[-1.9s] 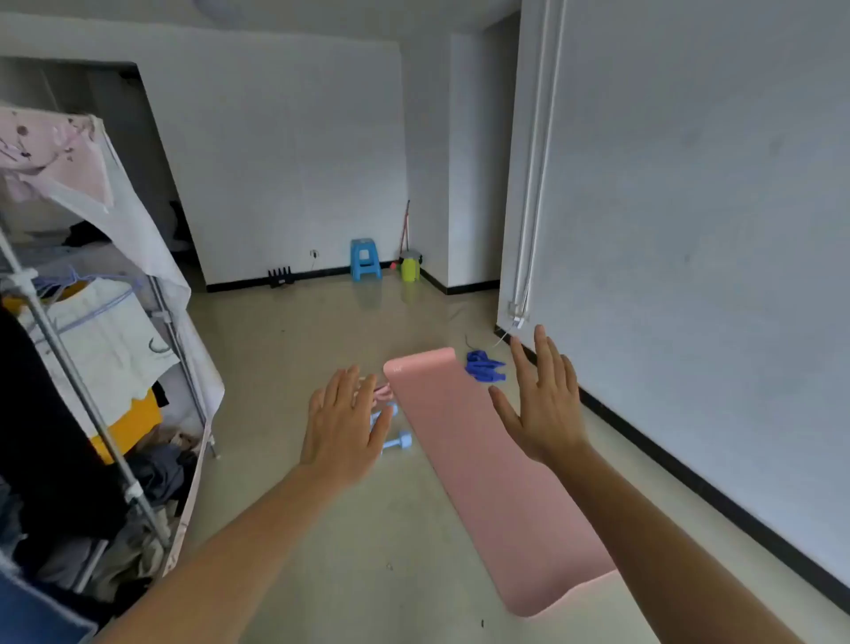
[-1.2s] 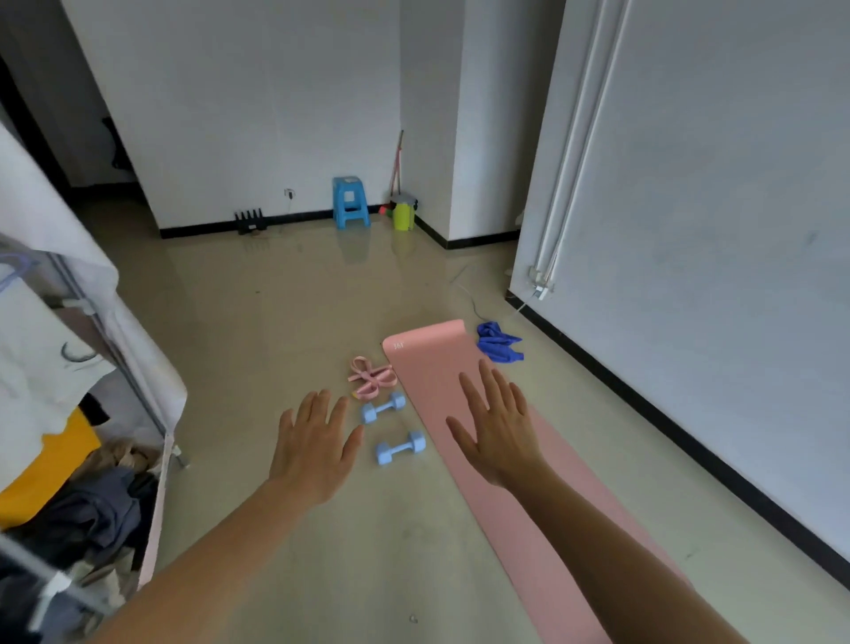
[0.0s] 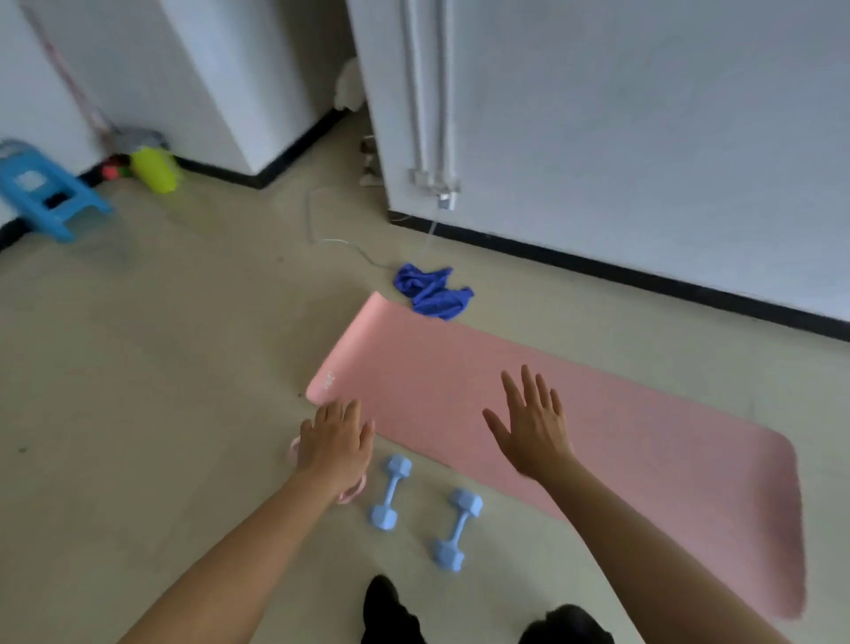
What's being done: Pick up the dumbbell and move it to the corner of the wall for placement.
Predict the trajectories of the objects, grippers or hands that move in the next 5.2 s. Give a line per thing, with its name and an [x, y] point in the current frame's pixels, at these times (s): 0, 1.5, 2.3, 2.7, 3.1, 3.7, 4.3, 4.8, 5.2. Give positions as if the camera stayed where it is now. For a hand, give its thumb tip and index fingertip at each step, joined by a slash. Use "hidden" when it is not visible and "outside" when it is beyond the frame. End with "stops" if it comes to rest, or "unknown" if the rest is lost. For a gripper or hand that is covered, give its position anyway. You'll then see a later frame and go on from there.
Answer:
light blue dumbbell: [390, 491] [398, 512] [421, 392] [597, 438] outside outside hidden outside outside
light blue dumbbell: [458, 528] [456, 535] [538, 456] [777, 642] outside hidden hidden hidden hidden
left hand: [368, 419]/[354, 401] [404, 507]/[397, 508] [440, 385]/[432, 390] [634, 433]/[602, 435] outside outside unknown
right hand: [486, 408]/[507, 376] [452, 525]/[453, 531] [533, 436]/[533, 451] [780, 602]/[757, 613] outside outside unknown

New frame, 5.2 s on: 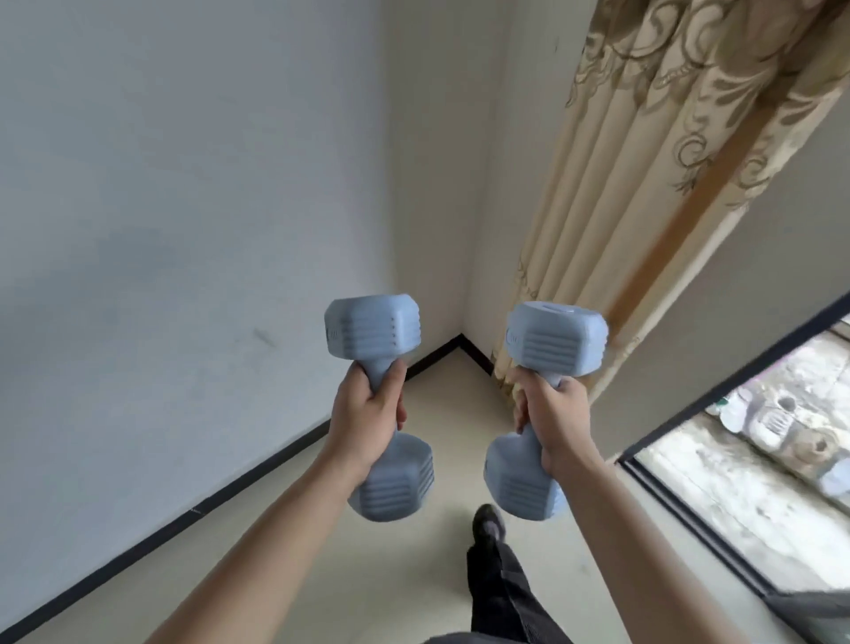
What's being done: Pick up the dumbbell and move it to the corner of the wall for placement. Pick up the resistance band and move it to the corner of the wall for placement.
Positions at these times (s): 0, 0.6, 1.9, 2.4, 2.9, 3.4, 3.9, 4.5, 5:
light blue dumbbell: [381, 402] [392, 311] [396, 417] [396, 409] [398, 409] [398, 409] hidden hidden hidden
light blue dumbbell: [541, 408] [476, 279] [422, 401] [417, 395] [419, 393] [419, 393] hidden hidden hidden
left hand: [398, 362]/[391, 389] [392, 287]/[393, 302] [398, 414]/[396, 414] [398, 409]/[398, 407] [384, 326]/[369, 321] [279, 238]/[220, 222] unknown
right hand: [512, 381]/[527, 399] [456, 270]/[464, 275] [418, 402]/[417, 400] [418, 396]/[416, 396] [413, 307]/[413, 293] [324, 206]/[310, 170] unknown

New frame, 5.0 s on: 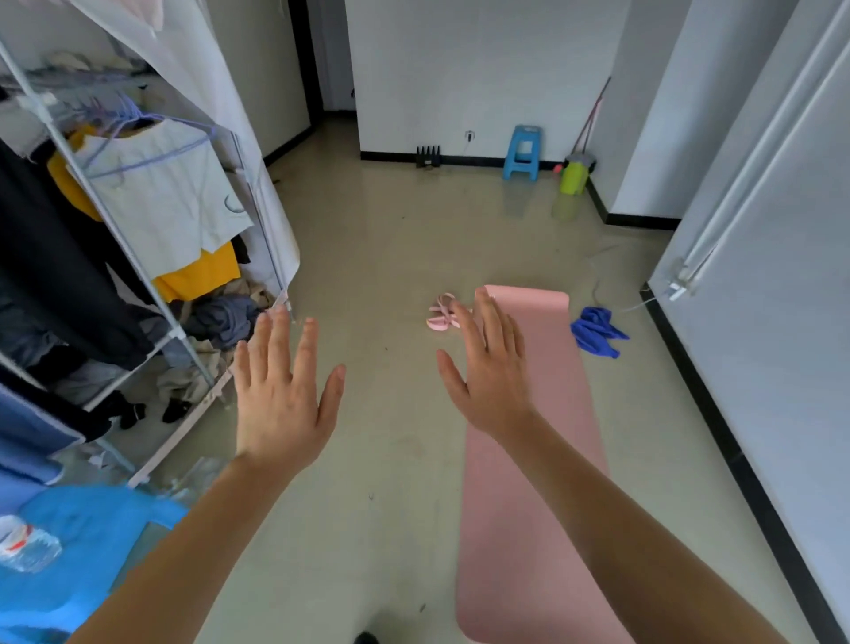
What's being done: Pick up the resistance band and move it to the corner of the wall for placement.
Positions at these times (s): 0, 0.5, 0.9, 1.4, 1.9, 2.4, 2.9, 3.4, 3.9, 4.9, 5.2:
pink pedal resistance band: [444, 313] [444, 313] [444, 313] [444, 313] [444, 313] [444, 313] [446, 313] [464, 257] [495, 149] [487, 274] [504, 407]
left hand: [335, 369]/[304, 325] [368, 246]/[360, 237] [378, 188]/[372, 182] [392, 183]/[392, 179] [443, 198]/[447, 195] [449, 264]/[456, 264] [437, 312]/[443, 310] [455, 256]/[463, 253] [488, 155]/[501, 146] [488, 272]/[512, 266] [511, 392]/[542, 395]
right hand: [445, 350]/[462, 308] [434, 258]/[450, 239] [421, 199]/[435, 187] [434, 203]/[447, 200] [463, 219]/[477, 220] [456, 276]/[467, 279] [440, 316]/[454, 321] [457, 259]/[471, 265] [482, 157]/[501, 154] [458, 281]/[466, 293] [454, 408]/[456, 454]

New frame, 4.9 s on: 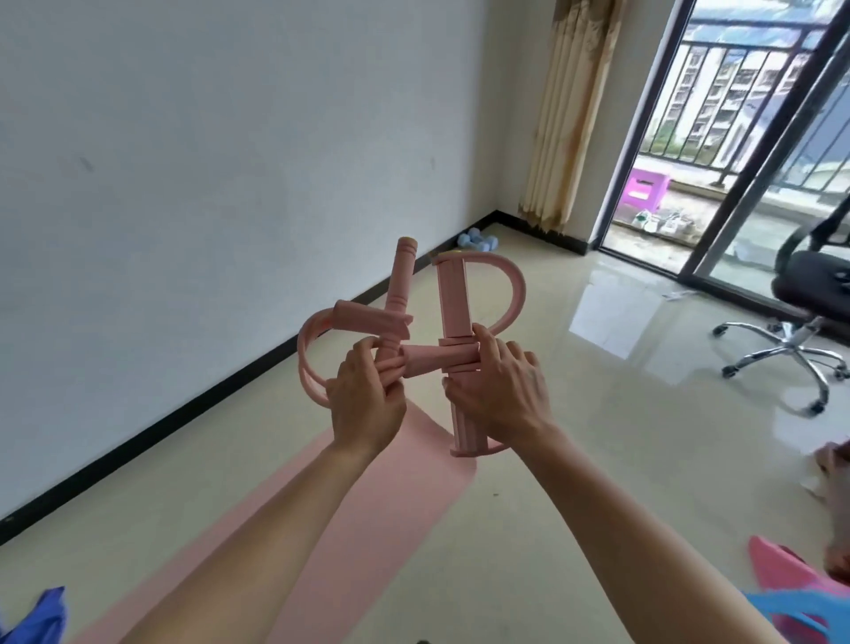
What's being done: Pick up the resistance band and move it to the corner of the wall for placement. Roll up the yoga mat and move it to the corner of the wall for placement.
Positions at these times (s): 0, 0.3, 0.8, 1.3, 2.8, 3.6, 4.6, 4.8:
pink pedal resistance band: [418, 351] [527, 237] [577, 160] [558, 119] [476, 208] [465, 254] [471, 216] [471, 216]
left hand: [396, 376]/[379, 344] [503, 262]/[495, 240] [555, 188]/[552, 165] [545, 140]/[545, 127] [476, 213]/[474, 212] [464, 264]/[462, 263] [449, 114]/[437, 109] [457, 83]/[445, 76]
right hand: [451, 376]/[478, 321] [551, 265]/[573, 230] [587, 181]/[595, 161] [566, 136]/[573, 122] [484, 209]/[480, 208] [472, 257]/[468, 253] [465, 116]/[463, 105] [465, 90]/[461, 77]

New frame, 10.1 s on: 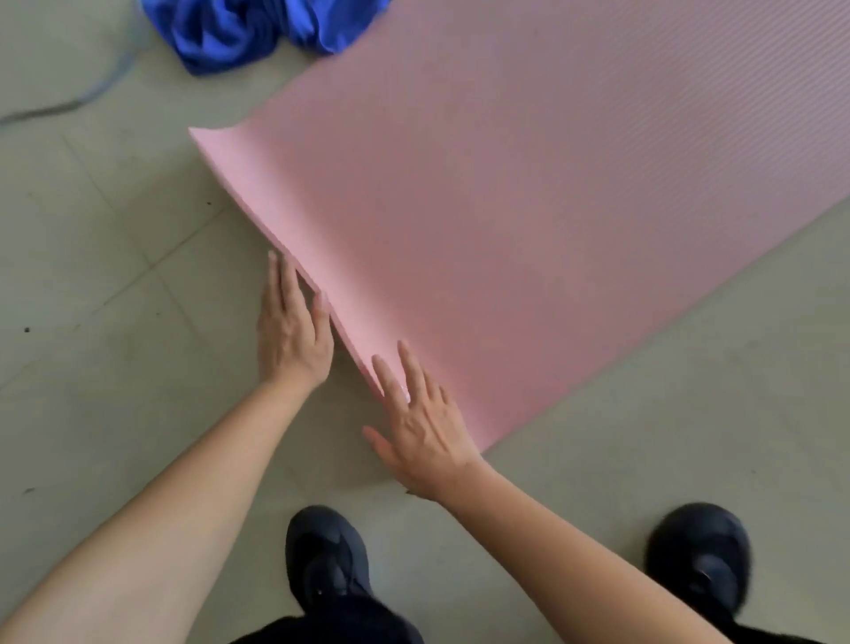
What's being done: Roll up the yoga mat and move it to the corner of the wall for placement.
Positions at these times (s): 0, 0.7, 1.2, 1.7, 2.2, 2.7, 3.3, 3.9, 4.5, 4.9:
pink yoga mat: [518, 186] [563, 141] [574, 165] [596, 144] [662, 103] [809, 30] outside outside outside outside
left hand: [323, 292]/[289, 260] [374, 213]/[393, 187] [411, 230]/[451, 163] [457, 219]/[505, 129] [531, 156]/[607, 67] [600, 163]/[670, 83] [814, 24]/[755, 4] outside outside outside
right hand: [369, 424]/[380, 352] [448, 347]/[486, 312] [513, 304]/[541, 258] [577, 262]/[635, 213] [610, 242]/[663, 173] [741, 213]/[775, 140] [791, 129]/outside outside outside outside

